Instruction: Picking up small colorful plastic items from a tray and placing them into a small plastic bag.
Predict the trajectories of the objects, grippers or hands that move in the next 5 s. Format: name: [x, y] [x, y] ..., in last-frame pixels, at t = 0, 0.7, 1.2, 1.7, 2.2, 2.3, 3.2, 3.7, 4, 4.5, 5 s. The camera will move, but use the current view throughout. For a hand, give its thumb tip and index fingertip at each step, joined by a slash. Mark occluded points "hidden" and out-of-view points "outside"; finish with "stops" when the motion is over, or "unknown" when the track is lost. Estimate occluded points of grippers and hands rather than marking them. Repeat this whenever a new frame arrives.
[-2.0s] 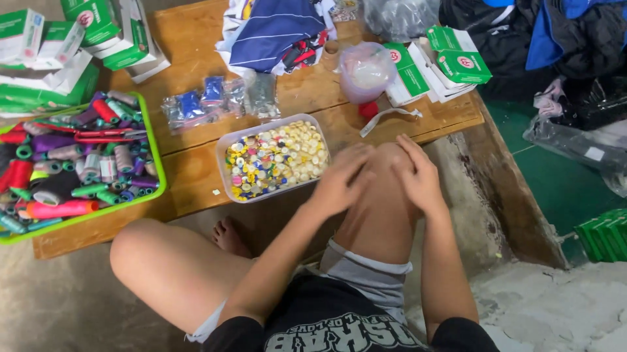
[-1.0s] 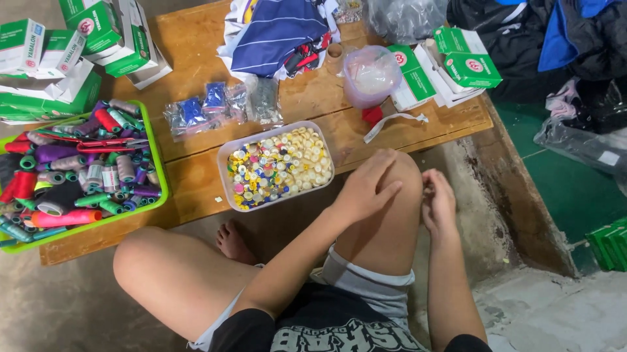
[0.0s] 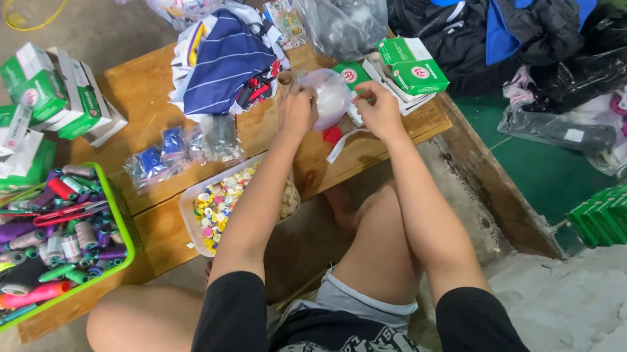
small clear zip bag: [328, 98] [280, 150] [209, 187] [194, 193] [200, 193] [201, 189] [196, 188] [199, 184] [200, 179] [196, 184] [189, 191]
left hand: [311, 100]/[314, 95] [274, 158]/[262, 134] [195, 204]/[191, 194] [199, 200]/[194, 195] [196, 198]/[193, 195] [198, 197]/[196, 199] [189, 193]/[173, 178] [182, 190]/[169, 185] [186, 193]/[178, 188] [179, 193]/[177, 183] [170, 193]/[170, 186]
right hand: [358, 102]/[354, 89] [290, 143]/[293, 130] [228, 170]/[222, 159] [198, 192]/[203, 194] [212, 194]/[214, 197] [215, 195]/[218, 197] [212, 180]/[204, 173] [220, 171]/[217, 169] [223, 166]/[219, 166] [215, 167]/[213, 164] [206, 181]/[199, 185]

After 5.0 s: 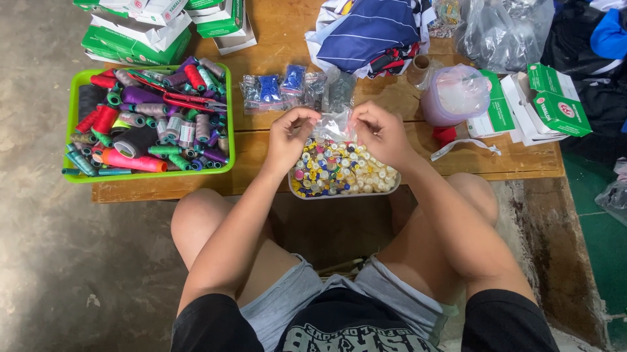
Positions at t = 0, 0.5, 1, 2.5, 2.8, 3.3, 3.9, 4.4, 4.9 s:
small clear zip bag: [333, 126] [333, 132] [333, 124] [332, 128] [335, 127] [337, 126] [330, 145] stops
left hand: [311, 121]/[319, 114] [317, 128]/[326, 119] [318, 138]/[327, 113] [313, 131]/[322, 112] [319, 129]/[330, 120] [317, 131]/[325, 113] [339, 157]/[341, 120] stops
right hand: [353, 123]/[350, 124] [354, 132]/[343, 131] [364, 125]/[347, 127] [361, 128]/[351, 116] [356, 128]/[349, 118] [360, 125]/[349, 115] [341, 146]/[329, 136] stops

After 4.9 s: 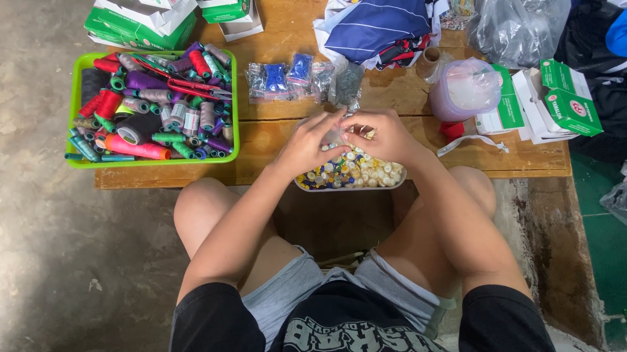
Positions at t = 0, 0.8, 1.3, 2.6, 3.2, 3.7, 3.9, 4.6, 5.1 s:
small clear zip bag: [334, 136] [319, 115] [321, 120] [326, 118] [329, 122] [329, 121] [332, 121] [327, 122] [310, 105]
left hand: [346, 148]/[347, 112] [336, 120]/[327, 91] [338, 123]/[331, 96] [338, 125]/[334, 98] [340, 130]/[338, 105] [340, 130]/[338, 105] [340, 132]/[338, 107] [338, 131]/[336, 106] [321, 108]/[316, 90]
right hand: [347, 136]/[338, 127] [347, 159]/[340, 146] [350, 149]/[342, 143] [361, 135]/[355, 136] [371, 141]/[369, 135] [366, 135]/[361, 134] [362, 128]/[356, 124] [351, 140]/[347, 140] [346, 131]/[340, 131]

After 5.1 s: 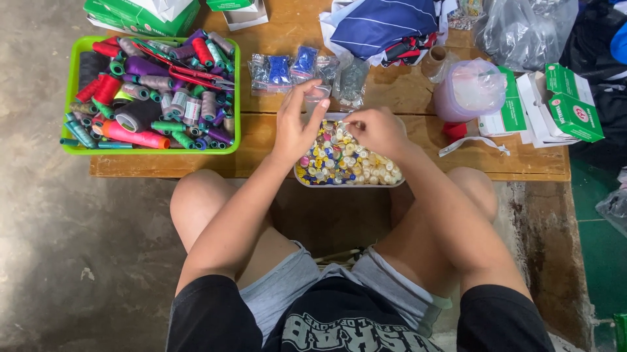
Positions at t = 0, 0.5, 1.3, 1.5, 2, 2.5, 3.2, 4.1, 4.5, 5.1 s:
small clear zip bag: [315, 98] [314, 97] [318, 101] [319, 101] [319, 103] [334, 119] [330, 115] [313, 99] [315, 100] [327, 116]
left hand: [327, 101]/[322, 83] [325, 101]/[318, 83] [327, 104]/[321, 86] [329, 105]/[323, 87] [332, 106]/[324, 90] [344, 130]/[340, 111] [340, 121]/[336, 105] [325, 101]/[317, 89] [329, 102]/[319, 90] [341, 121]/[336, 100]
right hand: [349, 127]/[343, 126] [331, 136]/[331, 138] [334, 158]/[342, 160] [336, 157]/[337, 157] [334, 149]/[333, 152] [351, 107]/[349, 103] [345, 105]/[343, 107] [330, 155]/[318, 154] [328, 151]/[325, 149] [345, 108]/[346, 104]

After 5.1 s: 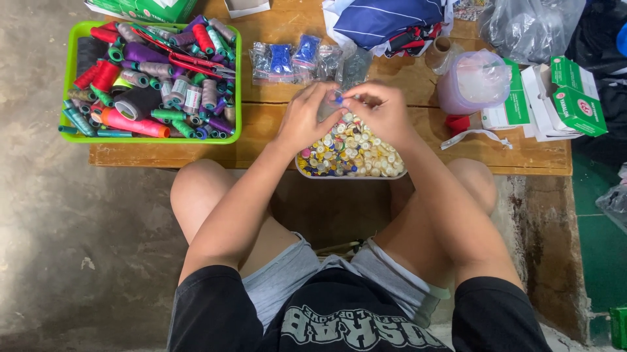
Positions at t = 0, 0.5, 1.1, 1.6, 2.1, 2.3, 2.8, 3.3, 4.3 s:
small clear zip bag: [329, 106] [311, 86] [293, 74] [300, 76] [310, 85] stops
left hand: [343, 111]/[339, 89] [317, 79]/[313, 69] [292, 65]/[286, 55] [303, 71]/[296, 61] [316, 79]/[308, 67] stops
right hand: [348, 97]/[349, 94] [345, 105]/[343, 106] [324, 138]/[322, 142] [333, 109]/[344, 119] [317, 144]/[307, 125] [319, 149]/[303, 133] [325, 148]/[311, 141] [334, 137]/[321, 134] [319, 129]/[318, 132]

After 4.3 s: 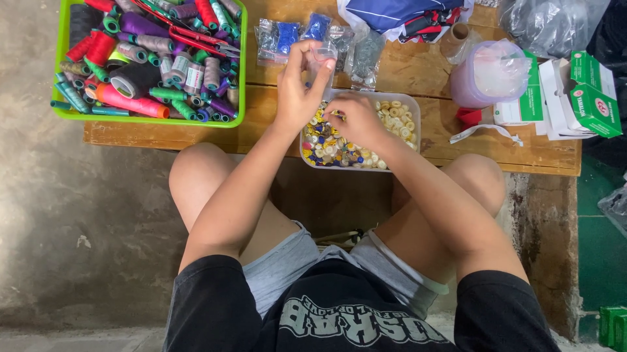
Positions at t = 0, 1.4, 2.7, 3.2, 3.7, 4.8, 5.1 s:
small clear zip bag: [322, 65] [323, 67] [323, 64] [324, 67] [338, 75] [323, 68] [326, 69]
left hand: [329, 62]/[321, 48] [330, 63]/[320, 49] [330, 64]/[322, 51] [331, 64]/[323, 50] [346, 84]/[342, 65] [334, 68]/[327, 54] [337, 69]/[330, 54]
right hand: [326, 115]/[325, 118] [325, 128]/[322, 132] [327, 121]/[320, 122] [320, 123]/[317, 125] [361, 66]/[360, 58] [319, 130]/[310, 123] [323, 125]/[322, 125]

